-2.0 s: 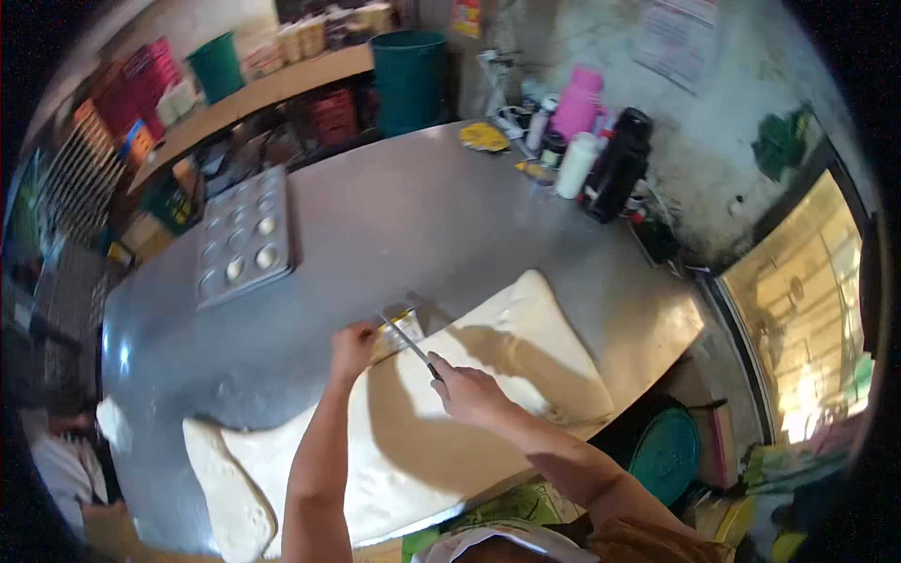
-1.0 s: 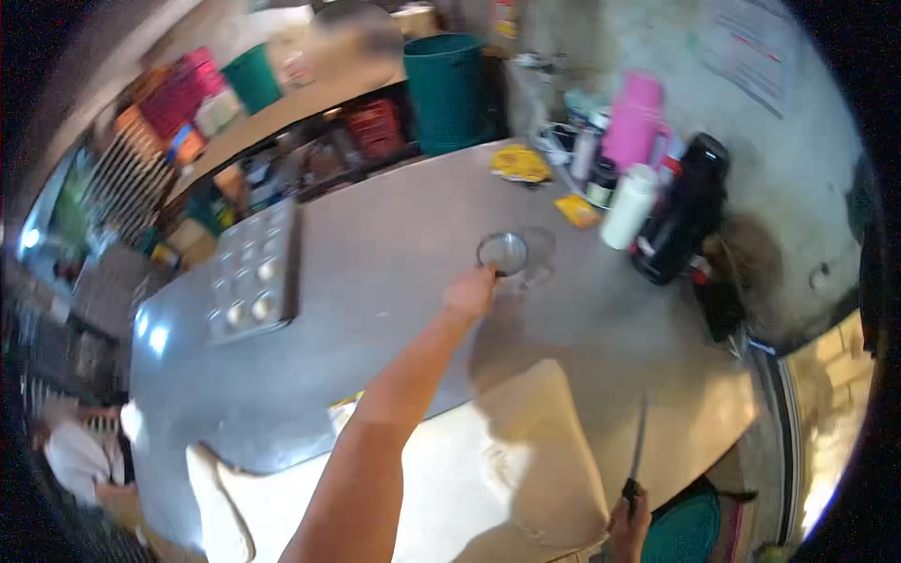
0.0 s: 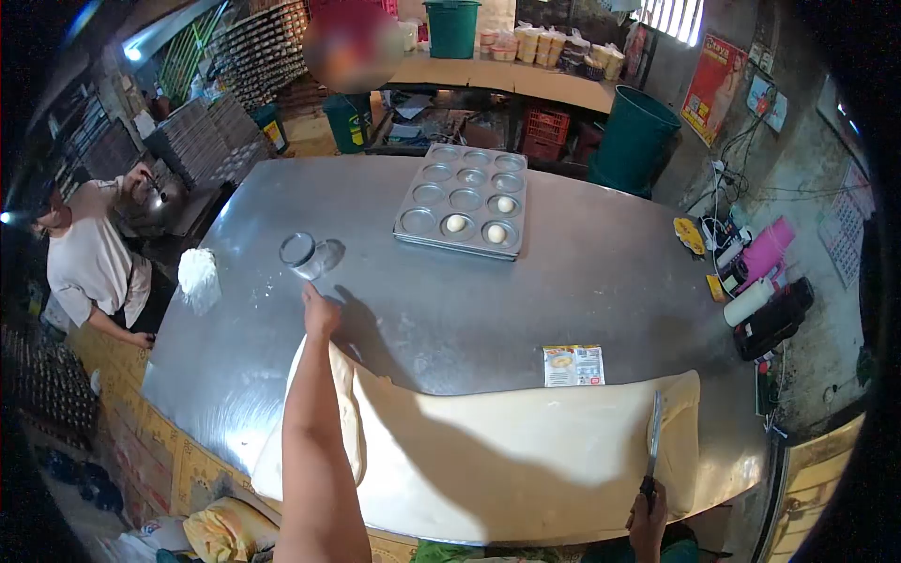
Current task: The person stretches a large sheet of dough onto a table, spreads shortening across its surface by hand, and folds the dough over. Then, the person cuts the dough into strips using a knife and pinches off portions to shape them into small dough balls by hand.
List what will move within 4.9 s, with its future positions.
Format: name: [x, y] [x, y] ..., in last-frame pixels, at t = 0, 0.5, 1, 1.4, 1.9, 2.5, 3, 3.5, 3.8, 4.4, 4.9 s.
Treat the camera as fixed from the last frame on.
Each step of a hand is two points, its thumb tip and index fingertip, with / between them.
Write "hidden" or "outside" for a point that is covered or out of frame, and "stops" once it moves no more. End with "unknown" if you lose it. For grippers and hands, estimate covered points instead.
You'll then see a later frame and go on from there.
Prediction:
black-handled knife: [653, 450] [661, 412] [640, 407] [611, 388] [598, 385] [593, 385] [592, 385] [593, 382] [594, 383] [592, 386] [602, 406]
yellow and white sachet: [559, 366] [559, 366] [573, 365] [583, 370] [583, 373] [575, 370] [578, 369] [578, 368] [573, 368] [569, 360] [566, 335]
yellow and white sachet: [588, 365] [588, 365] [591, 363] [601, 367] [601, 370] [594, 366] [594, 366] [596, 363] [596, 360] [595, 353] [585, 317]
left hand: [331, 301]/[310, 280] [525, 355]/[523, 341] [571, 361]/[570, 353] [578, 365]/[581, 360] [580, 372]/[582, 367] [570, 363]/[572, 359] [578, 363]/[571, 360] [583, 361]/[572, 358] [584, 355]/[575, 351] [584, 348]/[576, 344] [569, 323]/[565, 322]
right hand: [640, 496]/[645, 481] [665, 457]/[667, 441] [652, 447]/[654, 423] [627, 431]/[628, 405] [611, 421]/[611, 398] [608, 421]/[605, 395] [602, 416]/[599, 391] [602, 414]/[601, 394] [605, 413]/[604, 391] [604, 426]/[604, 401] [611, 450]/[614, 430]

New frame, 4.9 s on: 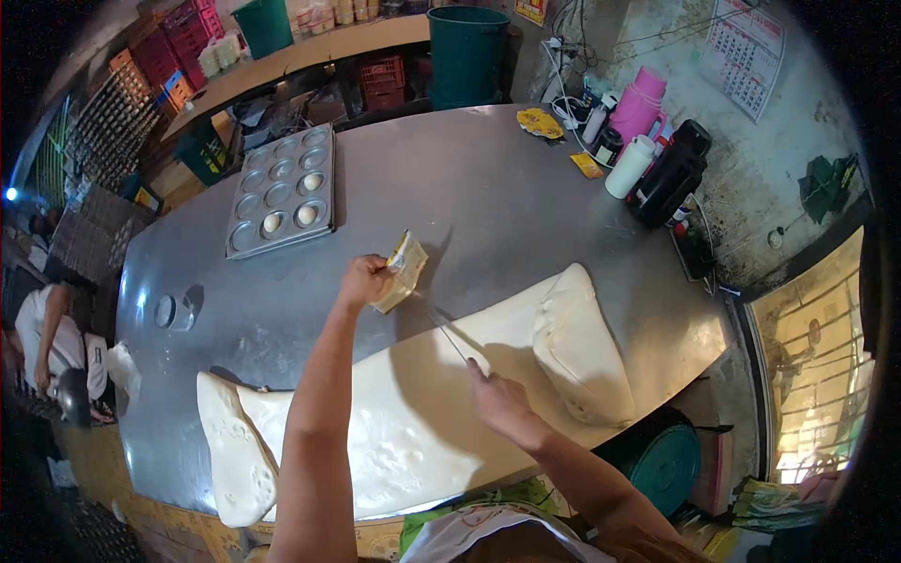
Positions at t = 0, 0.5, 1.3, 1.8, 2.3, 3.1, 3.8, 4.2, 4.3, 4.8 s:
black-handled knife: [456, 345] [486, 280] [486, 291] [486, 291] [486, 291] [486, 291] [486, 291] [486, 291] [486, 291] [489, 283]
yellow and white sachet: [391, 286] [384, 321] [338, 336] [319, 353] [299, 372] [191, 366] [195, 237] [201, 243] stops
yellow and white sachet: [410, 259] [402, 283] [557, 286] hidden hidden hidden hidden hidden hidden hidden
left hand: [389, 273]/[387, 273] [380, 295]/[386, 298] [316, 321]/[321, 318] unknown
right hand: [478, 391]/[478, 366] [508, 314]/[511, 299] [562, 304]/[559, 297] unknown

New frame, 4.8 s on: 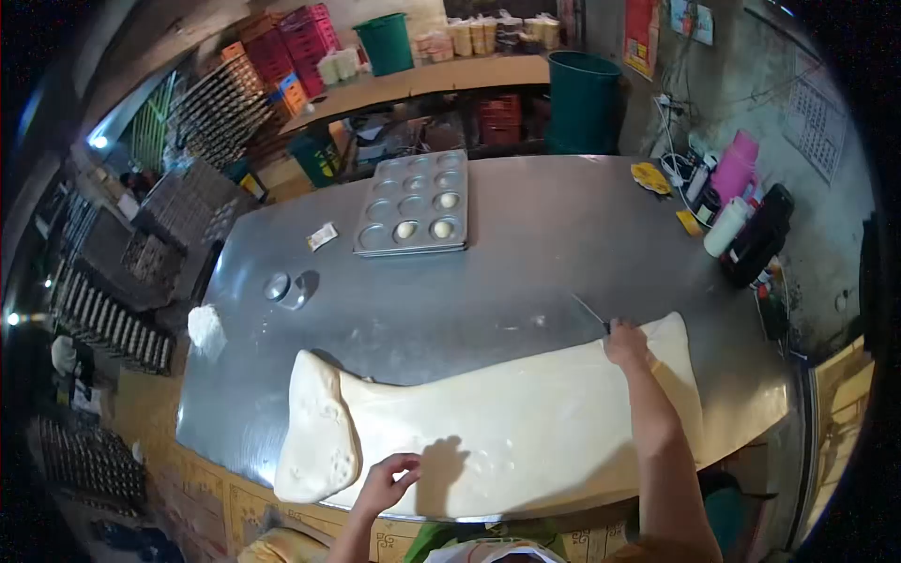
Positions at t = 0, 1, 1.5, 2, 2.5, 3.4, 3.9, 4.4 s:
black-handled knife: [600, 320] [474, 375] [508, 562] [498, 374] [525, 557] [545, 539] [632, 435] [632, 435]
left hand: [419, 472]/[418, 458] [354, 447]/[334, 415] [355, 461]/[338, 432] stops
right hand: [609, 338]/[616, 330] [482, 413]/[483, 391] outside [507, 408]/[506, 387] outside/[536, 559] outside/[553, 549] [565, 440]/[578, 419] [503, 415]/[513, 406]

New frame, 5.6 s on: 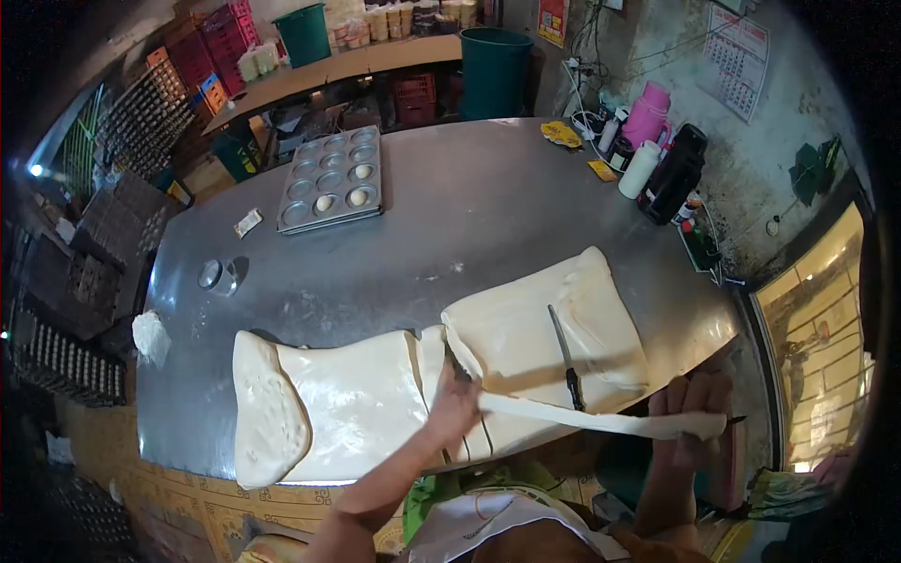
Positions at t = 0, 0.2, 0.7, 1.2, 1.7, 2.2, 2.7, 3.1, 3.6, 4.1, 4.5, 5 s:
long dough strip: [577, 418] [603, 440] [643, 438] [616, 385] [589, 390] [448, 434] [321, 396] [348, 405] [360, 418] [347, 400] [347, 406] [359, 413]
small dough piece: hidden hidden hidden hidden hidden hidden hidden hidden [413, 329] [372, 269] stops
small dough piece: hidden hidden hidden hidden hidden hidden hidden hidden hidden hidden [393, 365] [423, 345]
left hand: [486, 414]/[476, 382] [512, 448]/[516, 422] [568, 461]/[573, 433] [500, 440]/[494, 421] [648, 472]/[656, 442] [379, 449]/[375, 426] [337, 413]/[329, 384] [356, 418]/[362, 397] [401, 437]/[407, 418] [370, 401]/[374, 390] [365, 410]/[360, 415] [406, 421]/[410, 410]
right hand: [688, 442]/[715, 417] [735, 381]/[747, 362] [749, 337]/[754, 315] [723, 354]/[733, 327] [691, 355]/[697, 328] [543, 400]/[536, 383] [323, 410]/[305, 397] [348, 413]/[334, 395] [401, 357]/[407, 333] [369, 402]/[365, 377] [366, 376]/[380, 368] [410, 370]/[415, 352]

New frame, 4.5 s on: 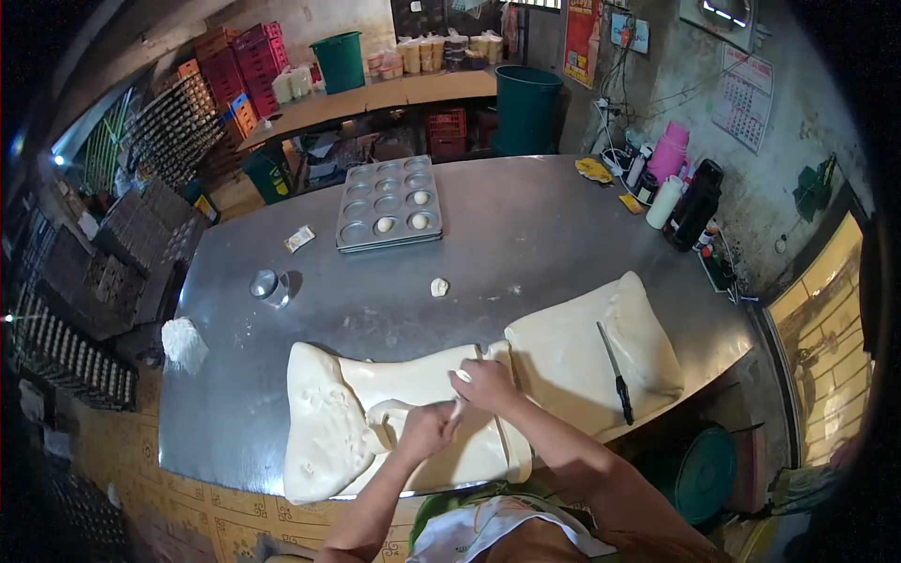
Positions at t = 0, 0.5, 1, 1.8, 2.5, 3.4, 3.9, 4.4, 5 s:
long dough strip: [427, 412] [451, 416] [431, 407] [423, 401] [406, 407] [417, 403] [427, 417] [417, 427] [447, 396]
small dough piece: [463, 376] [487, 359] [437, 320] stops
left hand: [451, 414]/[445, 419] [499, 418]/[502, 408] [467, 389]/[469, 362] [463, 375]/[459, 347] [448, 378]/[448, 355] [448, 401]/[447, 375] [472, 420]/[481, 406] [448, 411]/[450, 385] [464, 398]/[468, 378]
right hand: [452, 381]/[464, 374] [487, 378]/[490, 361] [470, 375]/[470, 361] [467, 386]/[464, 369] [449, 380]/[452, 362] [450, 393]/[444, 379] [485, 368]/[491, 362] [448, 405]/[441, 388] [465, 375]/[466, 355]

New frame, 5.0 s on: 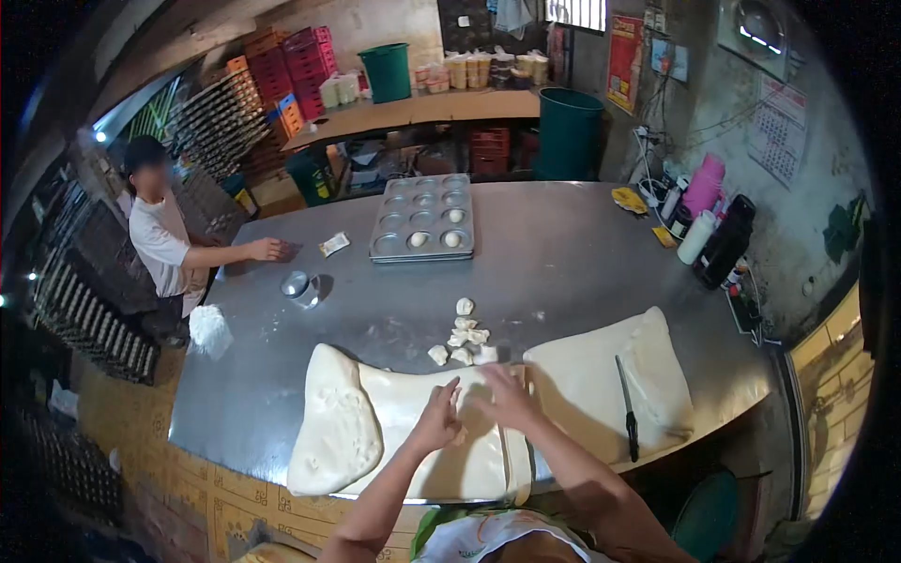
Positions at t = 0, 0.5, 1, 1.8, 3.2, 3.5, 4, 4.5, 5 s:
long dough strip: [455, 412] [480, 409] [458, 404] [478, 411] [448, 394] [418, 372] [473, 374] [513, 400] [491, 388]
left hand: [471, 417]/[477, 397] [473, 426]/[479, 414] [466, 423]/[470, 396] [470, 424]/[481, 414] [473, 412]/[480, 396] [434, 368]/[422, 350] [475, 381]/[475, 346] [510, 414]/[510, 402] [490, 393]/[496, 371]
right hand: [475, 394]/[479, 375] [470, 405]/[476, 401] [486, 376]/[496, 370] [480, 407]/[485, 388] [484, 390]/[490, 368] [445, 415]/[450, 377] [481, 394]/[472, 363] [500, 394]/[500, 376] [490, 406]/[483, 382]

